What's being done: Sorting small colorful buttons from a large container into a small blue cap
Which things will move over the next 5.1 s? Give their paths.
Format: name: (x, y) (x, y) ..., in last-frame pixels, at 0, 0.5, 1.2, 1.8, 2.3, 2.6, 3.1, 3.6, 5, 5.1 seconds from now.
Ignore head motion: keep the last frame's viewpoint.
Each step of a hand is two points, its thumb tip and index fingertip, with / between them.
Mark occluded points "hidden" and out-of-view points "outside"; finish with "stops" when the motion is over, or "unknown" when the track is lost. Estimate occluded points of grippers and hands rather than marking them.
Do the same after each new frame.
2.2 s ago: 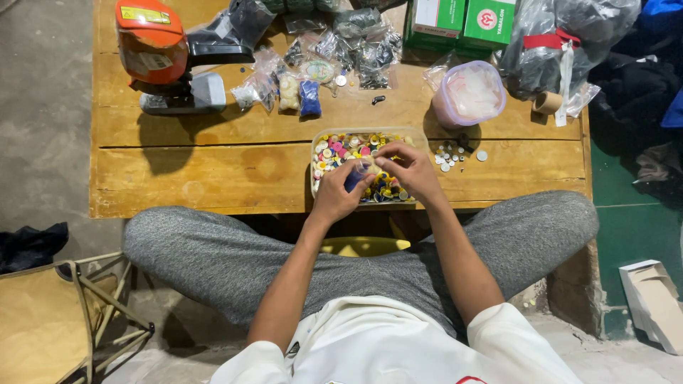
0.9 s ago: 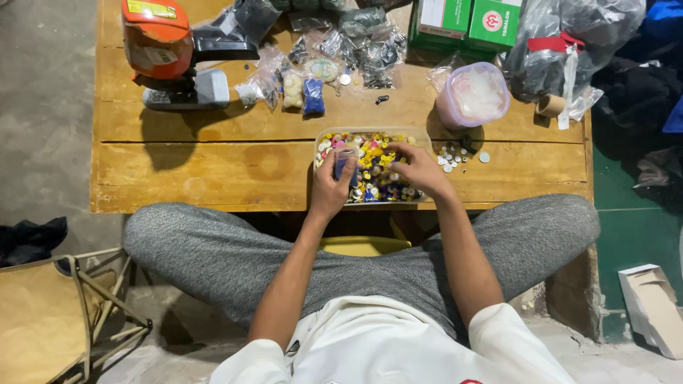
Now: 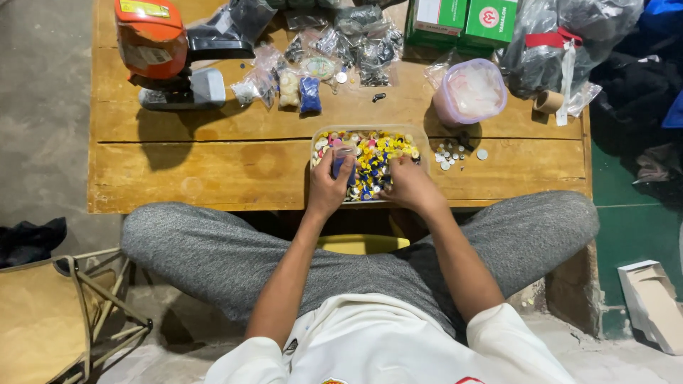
small clear bag of blue buttons: (343, 162) (344, 163) (343, 164) (343, 163) (342, 163) (342, 163) (343, 163) (343, 163) (357, 172) (354, 171)
left hand: (352, 157)/(354, 153) (353, 158)/(354, 153) (351, 158)/(353, 154) (350, 158)/(352, 154) (351, 157)/(352, 155) (351, 158)/(353, 154) (351, 158)/(354, 155) (352, 158)/(354, 155) (375, 175)/(368, 166) (374, 176)/(364, 164)
right hand: (379, 192)/(394, 170) (371, 182)/(381, 166) (383, 162)/(384, 135) (382, 157)/(380, 145) (386, 155)/(377, 143) (389, 151)/(381, 138) (390, 146)/(383, 137) (386, 146)/(382, 138) (383, 157)/(377, 148) (390, 155)/(383, 142)

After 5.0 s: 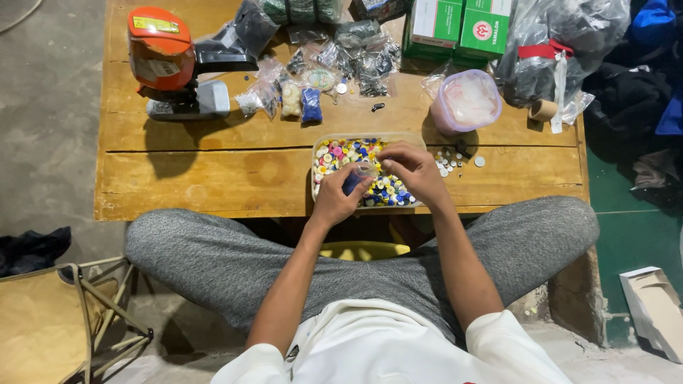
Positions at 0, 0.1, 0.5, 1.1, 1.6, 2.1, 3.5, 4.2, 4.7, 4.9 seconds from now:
small clear bag of blue buttons: (357, 178) (355, 177) (357, 171) (350, 172) (358, 180) (359, 180) (349, 170) (342, 169) stops
left hand: (376, 181)/(369, 172) (374, 181)/(365, 170) (371, 185)/(357, 162) (371, 180)/(361, 168) (376, 187)/(369, 175) (377, 189)/(371, 173) (369, 179)/(355, 159) (358, 168)/(349, 160) stops
right hand: (383, 163)/(377, 155) (389, 161)/(382, 149) (392, 154)/(393, 138) (390, 160)/(380, 151) (380, 166)/(379, 156) (378, 168)/(372, 160) (392, 156)/(387, 149) (393, 160)/(388, 151) (398, 172)/(389, 166) (384, 174)/(377, 162)

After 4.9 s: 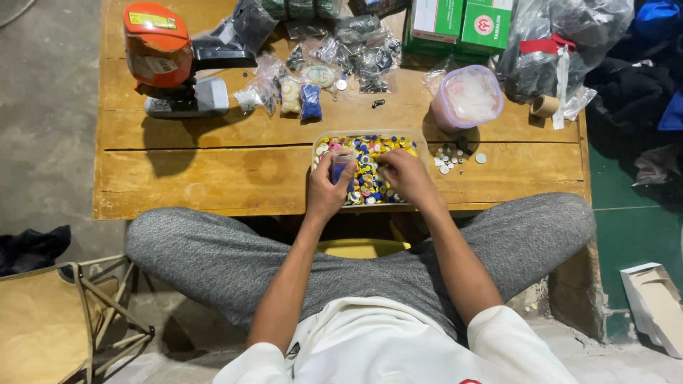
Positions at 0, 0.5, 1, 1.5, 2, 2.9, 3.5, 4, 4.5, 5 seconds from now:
left hand: (354, 162)/(350, 154) (353, 164)/(350, 156) (354, 164)/(350, 156) (356, 164)/(352, 156) (364, 168)/(361, 157) (368, 170)/(365, 160) (365, 168)/(360, 158) (363, 167)/(359, 160) stops
right hand: (384, 171)/(377, 158) (383, 171)/(380, 161) (386, 154)/(378, 151) (381, 158)/(378, 150) (381, 154)/(381, 149) (376, 191)/(375, 171) (380, 170)/(378, 164) (381, 171)/(384, 164) (390, 156)/(379, 146) (383, 162)/(375, 154)

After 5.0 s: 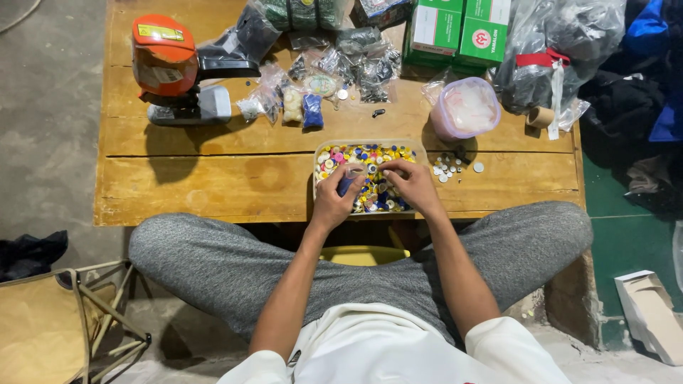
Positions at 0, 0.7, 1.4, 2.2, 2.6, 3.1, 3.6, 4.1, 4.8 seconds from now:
small clear bag of blue buttons: (349, 180) (363, 189) (357, 176) (351, 174) (350, 180) stops
left hand: (362, 178)/(361, 171) (381, 191)/(376, 176) (372, 187)/(354, 159) (368, 185)/(352, 166) (367, 181)/(359, 168) (363, 181)/(354, 169) (361, 178)/(359, 175) (361, 180)/(360, 177) (366, 183)/(362, 179)
right hand: (384, 172)/(377, 165) (377, 180)/(374, 173) (375, 197)/(373, 176) (382, 184)/(381, 174) (386, 179)/(382, 173) (385, 184)/(378, 177) (397, 176)/(383, 166) (386, 184)/(380, 166) (386, 184)/(380, 166)

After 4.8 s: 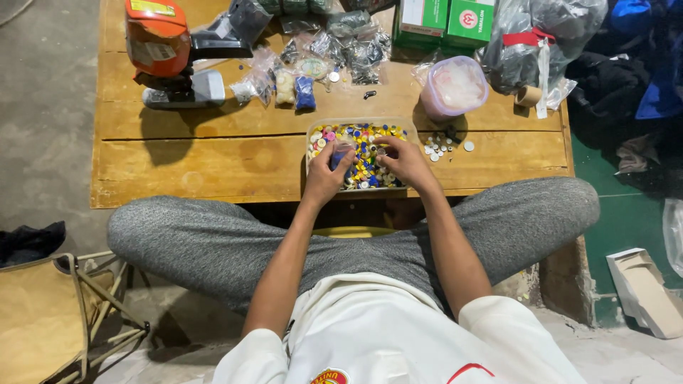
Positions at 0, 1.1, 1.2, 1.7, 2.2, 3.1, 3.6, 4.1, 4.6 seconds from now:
left hand: (356, 153)/(353, 150) (356, 151)/(354, 149) (355, 151)/(353, 150) (356, 152)/(353, 151) (368, 162)/(359, 155) (351, 155)/(340, 139) (365, 162)/(348, 145) (353, 158)/(345, 144) (353, 154)/(344, 142)
right hand: (378, 160)/(371, 141) (382, 162)/(372, 143) (385, 159)/(376, 144) (377, 154)/(372, 141) (369, 141)/(371, 132) (354, 168)/(351, 154) (375, 147)/(370, 137) (381, 137)/(374, 127) (389, 148)/(375, 130)

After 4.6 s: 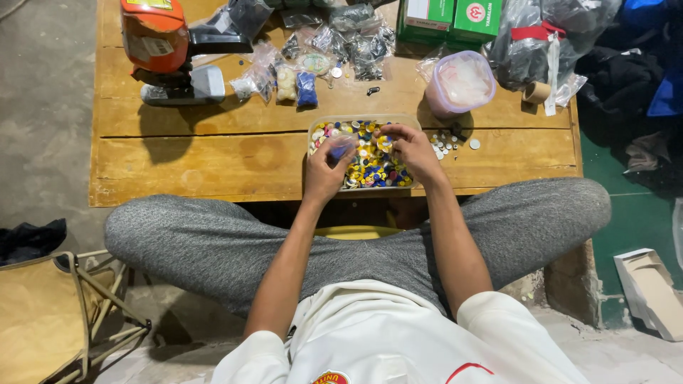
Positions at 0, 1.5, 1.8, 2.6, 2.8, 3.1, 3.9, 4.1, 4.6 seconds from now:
small clear bag of blue buttons: (340, 149) (342, 154) (352, 159) (349, 158) stops
left hand: (356, 153)/(347, 141) (356, 148)/(352, 138) (368, 160)/(358, 152) (364, 155)/(359, 147) (355, 152)/(355, 147) stops
right hand: (394, 147)/(379, 128) (368, 149)/(368, 145) (371, 143)/(371, 135) (366, 173)/(362, 156) (370, 154)/(368, 145) (382, 139)/(372, 135) (379, 146)/(372, 135) (376, 145)/(367, 136) (376, 141)/(369, 132)

